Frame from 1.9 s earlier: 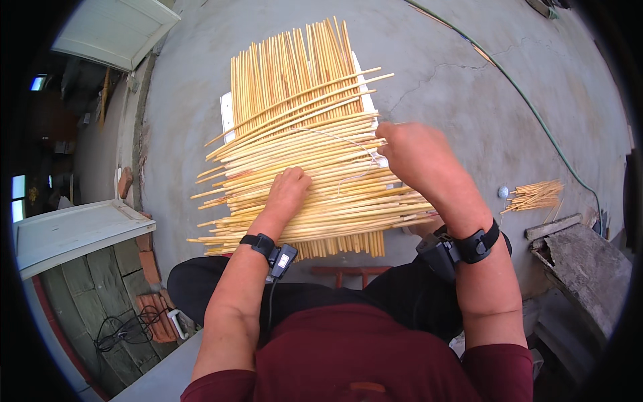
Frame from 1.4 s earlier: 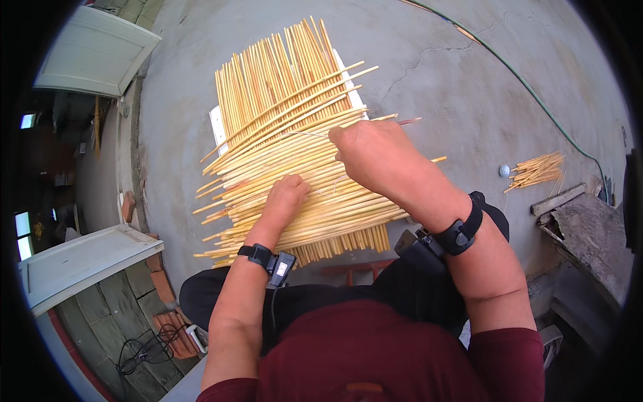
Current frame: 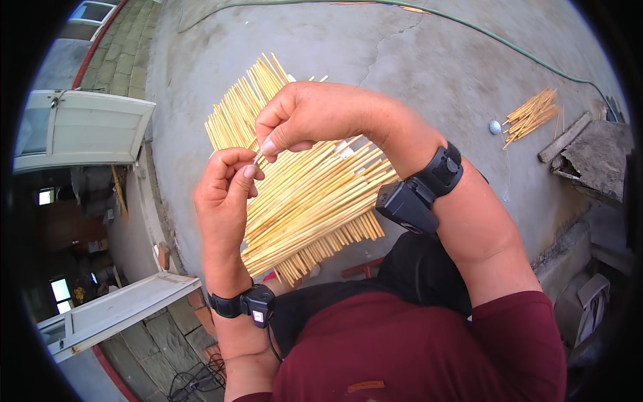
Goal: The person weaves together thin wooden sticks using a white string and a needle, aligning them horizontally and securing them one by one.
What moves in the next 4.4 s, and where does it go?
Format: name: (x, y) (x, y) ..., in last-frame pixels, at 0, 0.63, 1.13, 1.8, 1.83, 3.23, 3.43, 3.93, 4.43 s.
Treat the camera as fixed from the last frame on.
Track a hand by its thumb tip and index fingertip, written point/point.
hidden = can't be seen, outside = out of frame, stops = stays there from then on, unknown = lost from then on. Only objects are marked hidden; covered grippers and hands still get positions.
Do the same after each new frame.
metal needle: (257, 157) (262, 99) (271, 36) hidden hidden (250, 158) (270, 167) (261, 186) (266, 191)
white string: (253, 166) (268, 59) (249, 115) (254, 185) (251, 185) (312, 138) (304, 137) (282, 147) (269, 153)
small bunch of wooden sticks: (262, 143) (262, 143) (262, 143) (262, 143) (262, 143) (281, 129) (290, 127) (275, 147) (275, 147)
left hand: (249, 164)/(248, 154) (278, 182)/(261, 167) (285, 179)/(268, 166) (285, 178)/(269, 166) (284, 178)/(268, 166) (237, 163)/(235, 161) (234, 154)/(232, 151) (255, 177)/(255, 173) (263, 176)/(260, 170)
right hand: (266, 154)/(275, 157) (272, 57)/(271, 72) (291, 26)/(296, 39) (305, 182)/(320, 211) (299, 193)/(317, 221) (260, 171)/(259, 183) (265, 179)/(262, 192) (268, 197)/(267, 208) (274, 199)/(274, 209)

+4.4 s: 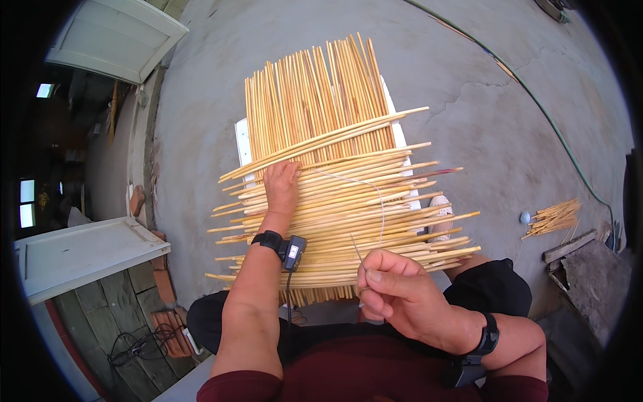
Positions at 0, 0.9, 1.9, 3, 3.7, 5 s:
metal needle: (357, 250) (339, 264) (343, 269) (336, 274) (339, 272) hidden
white string: (380, 196) (365, 198) (379, 195) (372, 194) (373, 192) (317, 243)
thin wooden stick: hidden hidden hidden (326, 122) (298, 122) (304, 220)
small bunch of wooden sticks: (316, 142) (316, 142) (323, 131) (305, 110) stops
left hand: (296, 174)/(297, 166) (303, 169)/(304, 167) (301, 144)/(296, 141) (297, 126)/(294, 122) (281, 136)/(272, 114) (281, 250)/(293, 231)
right hand: (367, 268)/(362, 282) (354, 280)/(349, 291) (350, 280)/(344, 292) (348, 285)/(341, 296) (352, 287)/(345, 298) (345, 212)/(331, 214)

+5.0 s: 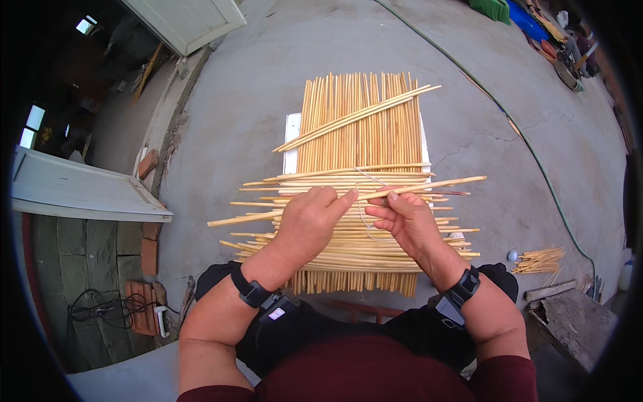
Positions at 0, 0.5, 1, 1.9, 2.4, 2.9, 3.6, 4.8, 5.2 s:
white string: (364, 216) (378, 178) (363, 199) (362, 208) (364, 204) (358, 205) (369, 199) (374, 178) (363, 191)
thin wooden stick: (352, 198) (363, 203) (335, 162) (357, 168) (357, 173) (355, 173) (344, 156) (342, 170) (326, 115)
left hand: (337, 211)/(355, 195) (370, 212)/(384, 193) (329, 177)/(327, 171) (347, 169)/(352, 168) (347, 172)/(349, 171) (339, 175)/(345, 168) (309, 151)/(322, 140) (309, 165)/(312, 163) (309, 135)/(312, 120)
right hand: (394, 193)/(381, 193) (420, 190)/(411, 191) (383, 191)/(384, 180) (366, 169)/(365, 171) (368, 174)/(368, 173) (362, 173)/(366, 178) (393, 160)/(383, 158) (401, 171)/(388, 170) (384, 177)/(375, 173)

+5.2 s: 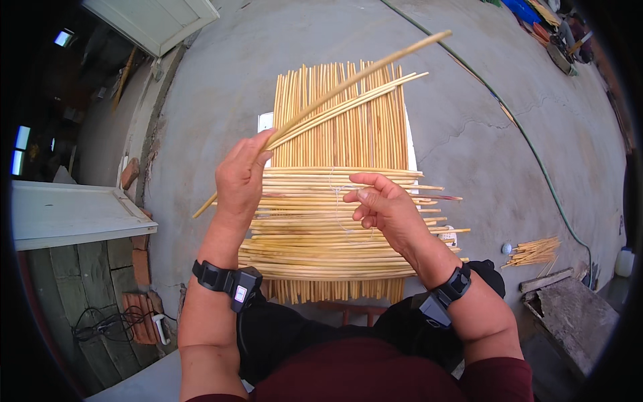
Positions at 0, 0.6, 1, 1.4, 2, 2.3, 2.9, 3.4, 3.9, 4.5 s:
metal needle: hidden hidden (382, 211) (383, 228) (367, 236) (367, 228) hidden hidden hidden (344, 214)
white string: (338, 206) (363, 198) (355, 192) (356, 187) (362, 191) (361, 193) (354, 190) (340, 201) (339, 207) (332, 232)
thin wooden stick: (291, 123) (361, 174) (344, 164) (339, 165) (344, 165) (344, 167) (303, 125) (243, 155) (283, 167) (344, 190)
thin wooden stick: (337, 169) (337, 169) (337, 169) (337, 169) (337, 169) (337, 169) (337, 169) (337, 169) (337, 169) (307, 179)
left hand: (270, 150)/(273, 133) (326, 177)/(330, 172) (327, 166)/(337, 161) (325, 166)/(331, 162) (327, 167)/(331, 163) (332, 168)/(335, 165) (281, 135)/(282, 132) (238, 182)/(244, 179) (276, 179)/(282, 179) (335, 195)/(340, 196)
right hand: (360, 189)/(351, 184) (411, 178)/(399, 177) (394, 207)/(385, 203) (393, 224)/(383, 221) (373, 233)/(366, 235) (373, 225)/(366, 226) (378, 223)/(376, 221) (359, 195)/(360, 184) (349, 187)/(352, 189) (355, 213)/(354, 206)

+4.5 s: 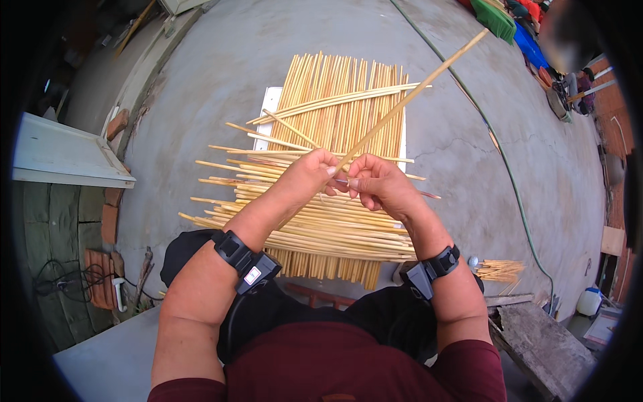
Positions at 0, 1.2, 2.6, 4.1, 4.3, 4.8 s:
metal needle: (342, 182) (490, 157) hidden (412, 194) hidden hidden
white string: (328, 197) (394, 143) (361, 157) (382, 173) (385, 175) (375, 171)
thin wooden stick: (344, 162) (296, 108) (267, 94) (327, 133) (327, 143) (329, 172)
thin wooden stick: (313, 144) (331, 160) (329, 147) stops
left hand: (335, 164)/(338, 167) (285, 130)/(289, 126) (257, 111)/(260, 107) (309, 146)/(311, 145) (313, 151)/(314, 151) (312, 179)/(312, 178)
right hand: (352, 182)/(352, 177) (493, 165)/(495, 168) (395, 189)/(393, 190) (422, 189)/(422, 191) (399, 205)/(397, 195) (399, 176)/(403, 178)

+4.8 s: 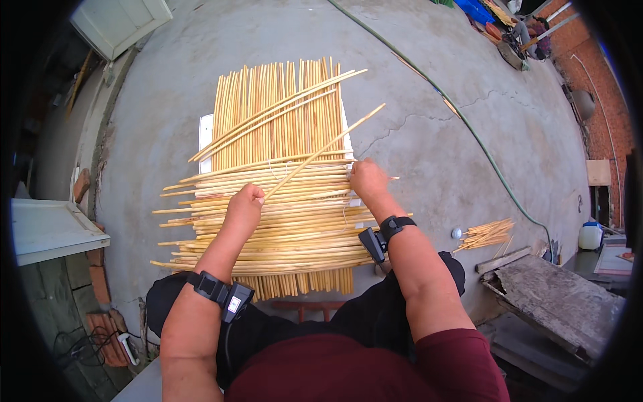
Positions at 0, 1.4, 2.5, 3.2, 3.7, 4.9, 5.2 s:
metal needle: hidden hidden (317, 192) (313, 194) (386, 149) (279, 186) (275, 185)
white string: (327, 173) (315, 159) (292, 173) (293, 192) (314, 165) (268, 179) (265, 179)
thin wooden stick: (276, 188) (272, 174) (265, 160) (273, 168) (256, 156) (266, 158) (265, 160)
left hand: (261, 200)/(261, 199) (255, 193)/(259, 189) (263, 181)/(267, 179) (270, 184)/(274, 184) (244, 173)/(247, 172) (254, 175)/(252, 174) (257, 176)/(254, 175)
right hand: (353, 172)/(357, 172) (340, 140)/(340, 142) (322, 192)/(321, 188) (316, 198)/(321, 193) (385, 148)/(387, 147) (280, 194)/(281, 184) (282, 196)/(278, 182)

